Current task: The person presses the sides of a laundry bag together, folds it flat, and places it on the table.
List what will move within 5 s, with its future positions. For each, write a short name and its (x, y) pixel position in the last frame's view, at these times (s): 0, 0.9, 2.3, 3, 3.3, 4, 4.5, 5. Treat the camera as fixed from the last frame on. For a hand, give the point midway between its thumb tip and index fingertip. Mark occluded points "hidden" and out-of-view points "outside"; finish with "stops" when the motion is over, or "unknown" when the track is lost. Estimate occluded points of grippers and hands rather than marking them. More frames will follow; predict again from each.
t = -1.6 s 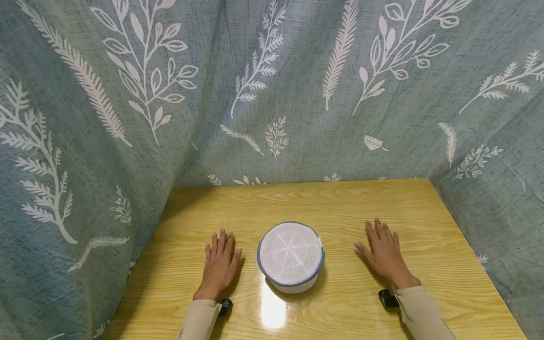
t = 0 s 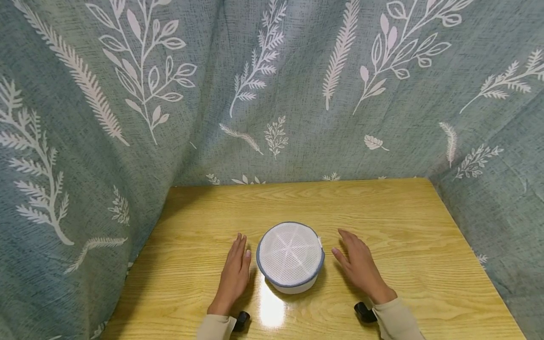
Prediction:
left hand: (241, 243) (249, 243) (264, 248) (264, 250) (264, 251) (266, 253) stops
right hand: (328, 238) (317, 238) (312, 242) (311, 245) (311, 246) stops

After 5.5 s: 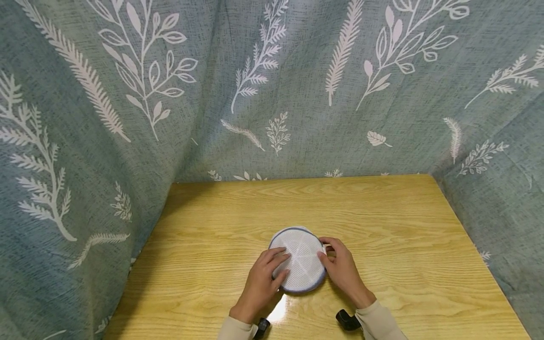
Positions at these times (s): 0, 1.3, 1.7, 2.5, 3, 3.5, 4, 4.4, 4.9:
right hand: (310, 245) (291, 264) stops

